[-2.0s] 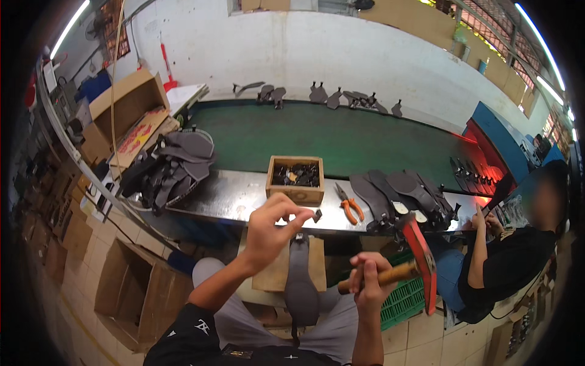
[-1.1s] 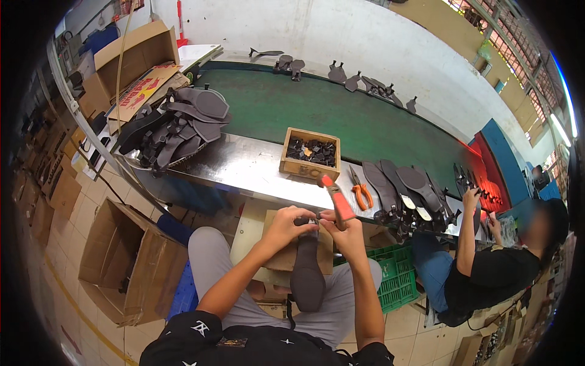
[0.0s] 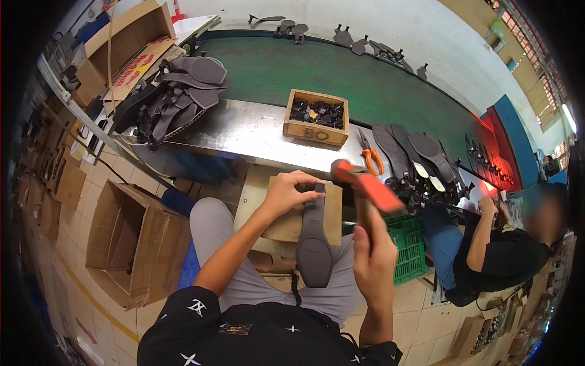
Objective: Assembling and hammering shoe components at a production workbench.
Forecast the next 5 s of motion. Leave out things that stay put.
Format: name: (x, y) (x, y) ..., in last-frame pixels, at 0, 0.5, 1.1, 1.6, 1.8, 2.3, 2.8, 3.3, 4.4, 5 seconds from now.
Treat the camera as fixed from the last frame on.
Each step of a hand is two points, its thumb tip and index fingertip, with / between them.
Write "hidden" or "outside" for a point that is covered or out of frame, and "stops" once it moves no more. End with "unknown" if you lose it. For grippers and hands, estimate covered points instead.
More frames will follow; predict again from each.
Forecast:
red-headed hammer with wooden handle: (366, 197) (357, 196) (307, 213) (308, 216) (308, 216) (308, 216) (308, 216) (308, 216) (338, 245) (387, 278)
gray high-heel shoe sole: (314, 240) (315, 240) (302, 307) (315, 335) (315, 339) (301, 261) (159, 105) hidden hidden hidden
gray high-heel shoe sole: (390, 151) (390, 151) (390, 151) (390, 151) (390, 151) (390, 151) (390, 151) (394, 146) (285, 247) (295, 230)
small black heel tip: (320, 188) (320, 189) (323, 226) (327, 281) (330, 284) (318, 217) hidden hidden hidden hidden
left hand: (317, 199)/(317, 181) (317, 203)/(315, 169) (309, 277)/(313, 275) (328, 291)/(336, 314) (321, 298)/(329, 319) (301, 265)/(314, 222) (149, 83)/(139, 71) (193, 105)/(190, 91) (301, 191)/(303, 180) (320, 113)/(319, 109)
right hand: (355, 231)/(362, 209) (346, 228)/(352, 207) (327, 231)/(322, 209) (346, 278)/(313, 283) (347, 278)/(319, 288) (382, 215)/(369, 210) (407, 228)/(398, 227) (404, 157)/(408, 160) (351, 263)/(364, 250) (371, 281)/(365, 283)

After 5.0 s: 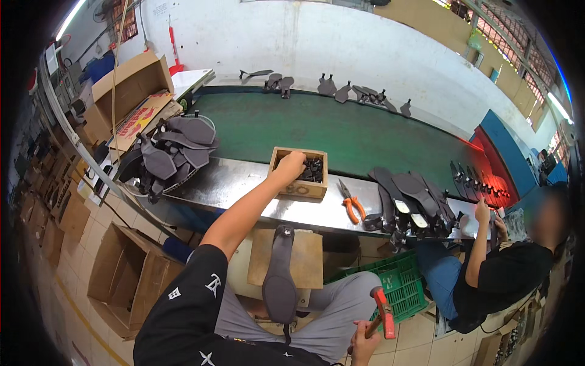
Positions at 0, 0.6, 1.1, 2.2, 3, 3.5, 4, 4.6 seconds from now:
red-headed hammer with wooden handle: (380, 318) (385, 286) (387, 289) (377, 255) (320, 219) (281, 242) (281, 237) (312, 244)
gray high-heel shoe sole: (279, 277) (279, 277) (279, 277) (279, 277) (286, 286) (290, 292) stops
small black heel tip: hidden hidden (301, 155) (311, 275) (295, 234) hidden hidden (290, 240)
left hand: (303, 166)/(303, 163) (293, 176)/(295, 174) (303, 159)/(302, 149) (304, 283)/(308, 266) (294, 243)/(292, 231) (289, 247)/(288, 237) stops
right hand: (362, 322)/(357, 324) (359, 287)/(354, 287) (363, 290)/(357, 289) (316, 274)/(318, 269) (298, 236)/(302, 234) (296, 246)/(294, 238) (295, 244)/(294, 235) (310, 272)/(313, 253)

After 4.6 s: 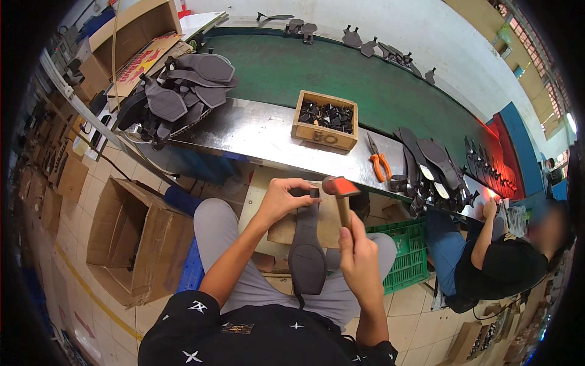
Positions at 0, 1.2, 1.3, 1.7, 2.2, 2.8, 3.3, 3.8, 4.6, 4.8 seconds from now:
red-headed hammer with wooden handle: (342, 199) (408, 214) (431, 236) (385, 197) (307, 216) (312, 223) stops
gray high-heel shoe sole: (306, 247) (308, 246) (308, 246) (309, 258) (309, 323) (314, 360) (273, 235) (163, 99) hidden hidden
gray high-heel shoe sole: hidden hidden hidden hidden hidden hidden hidden hidden (335, 161) (257, 198)
small black heel tip: (314, 193) (313, 194) (313, 194) (313, 212) (326, 278) (350, 331) hidden hidden hidden hidden
left hand: (314, 200)/(314, 190) (315, 214)/(298, 161) (315, 214)/(298, 161) (316, 220)/(314, 213) (318, 300)/(320, 299) (325, 350)/(333, 350) (264, 226)/(269, 206) (150, 101)/(145, 89) (345, 204)/(348, 152) (272, 163)/(274, 145)
right hand: (344, 232)/(347, 211) (355, 240)/(366, 216) (365, 245)/(378, 220) (371, 230)/(372, 212) (323, 259)/(322, 239) (343, 344)/(341, 320) (409, 216)/(400, 222) (426, 220)/(424, 221) (354, 203)/(344, 175) (419, 172)/(429, 149)

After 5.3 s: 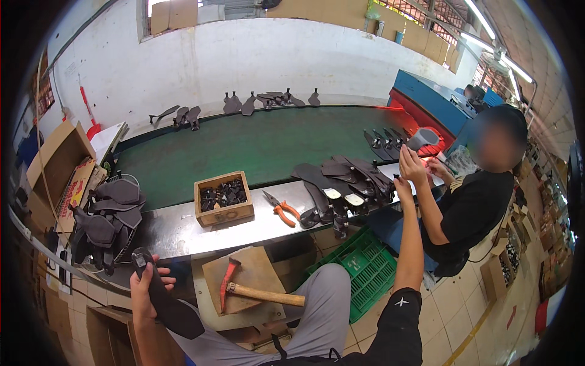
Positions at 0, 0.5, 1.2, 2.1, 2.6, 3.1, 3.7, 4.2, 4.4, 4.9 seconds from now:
gray high-heel shoe sole: (165, 300) (162, 305) (170, 301) (69, 254) (100, 225) (90, 222) (84, 232) (84, 232) hidden hidden
gray high-heel shoe sole: hidden hidden (412, 168) (80, 207) (83, 203) (95, 191) (96, 196) (79, 222) hidden hidden
gray high-heel shoe sole: hidden hidden (349, 171) (349, 171) (349, 171) (352, 171) (368, 168) (181, 221) (101, 180) (101, 196)
left hand: (146, 262)/(154, 257) (143, 270)/(149, 265) (147, 269)/(154, 260) (82, 208)/(79, 201) (77, 202)/(66, 204) (104, 197)/(92, 182) (88, 190)/(79, 182) (171, 236)/(170, 216) (107, 188)/(93, 170) (151, 169)/(152, 154)
right hand: (391, 180)/(395, 180) (408, 184)/(392, 180) (421, 180)/(423, 182) (304, 244)/(298, 238) (382, 225)/(382, 222) (380, 188)/(389, 180) (389, 178)/(392, 173) (250, 270)/(240, 244) (299, 243)/(296, 233) (270, 302)/(272, 278)

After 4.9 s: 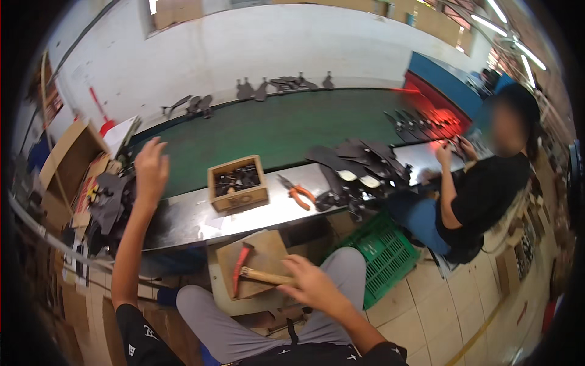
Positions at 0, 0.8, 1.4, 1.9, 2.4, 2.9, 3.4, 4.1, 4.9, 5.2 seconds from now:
red-headed hammer with wooden handle: (256, 274) (355, 291) (354, 286) (346, 277) (312, 229) (294, 233) (262, 224) (263, 239) (271, 249) (314, 242)
gray high-heel shoe sole: hidden (324, 139) (261, 284) (261, 287) (261, 287) (261, 287) (271, 291) stops
small black heel tip: hidden hidden hidden hidden (256, 235) (268, 257) (255, 244) stops
left hand: (164, 158)/(164, 144) (309, 125)/(308, 105) (245, 243)/(238, 228) (237, 171)/(238, 169) (263, 245)/(251, 235) (261, 262)/(248, 243) (257, 253)/(251, 244) (259, 253)/(256, 242) (263, 260)/(230, 227) (263, 259)/(241, 228)
right hand: (284, 286)/(286, 262) (343, 309)/(343, 315) (343, 306)/(347, 311) (329, 292)/(326, 290) (288, 251)/(286, 240) (273, 260)/(271, 255) (261, 244)/(258, 236) (275, 263)/(273, 246) (268, 272)/(267, 252) (277, 270)/(274, 252)

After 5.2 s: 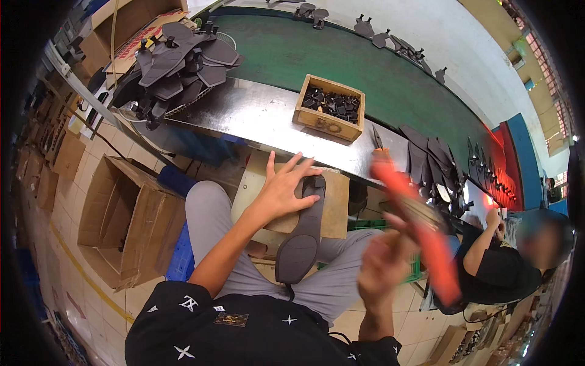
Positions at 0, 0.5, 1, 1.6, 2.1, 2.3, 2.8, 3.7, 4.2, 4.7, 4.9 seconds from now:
red-headed hammer with wooden handle: (411, 229) (326, 192) (313, 212) stops
orange-handled pliers: (378, 145) (378, 145) (378, 145) (378, 145) (382, 150) (394, 161) (358, 272) (386, 156) stops
gray high-heel shoe sole: (303, 236) (294, 285) (280, 332) (268, 342) (274, 294) (271, 291) (285, 308) (296, 267) (417, 266) (430, 261) (430, 261)
gray high-heel shoe sole: hidden hidden hidden hidden hidden hidden hidden (459, 171) (459, 171) (458, 164) (477, 176)
small black heel tip: (319, 182) (324, 227) (329, 306) (322, 327) (311, 251) (302, 246) (317, 271) (292, 196) hidden hidden hidden
left hand: (316, 199)/(313, 155) (305, 258)/(312, 253) (311, 319)/(314, 327) (297, 339)/(294, 339) (302, 269)/(308, 276) (296, 265)/(310, 263) (306, 282)/(314, 284) (304, 208)/(310, 206) (385, 242)/(386, 210) (350, 214)/(353, 191) (344, 205)/(347, 181)
right hand: (352, 231)/(362, 212) (338, 220)/(341, 192) (326, 319)/(319, 294) (310, 337)/(314, 316) (374, 155)/(388, 157) (388, 155)/(387, 155) (369, 297)/(361, 276) (350, 200)/(353, 183) (416, 255)/(415, 256) (453, 175)/(458, 177) (476, 160)/(474, 168)

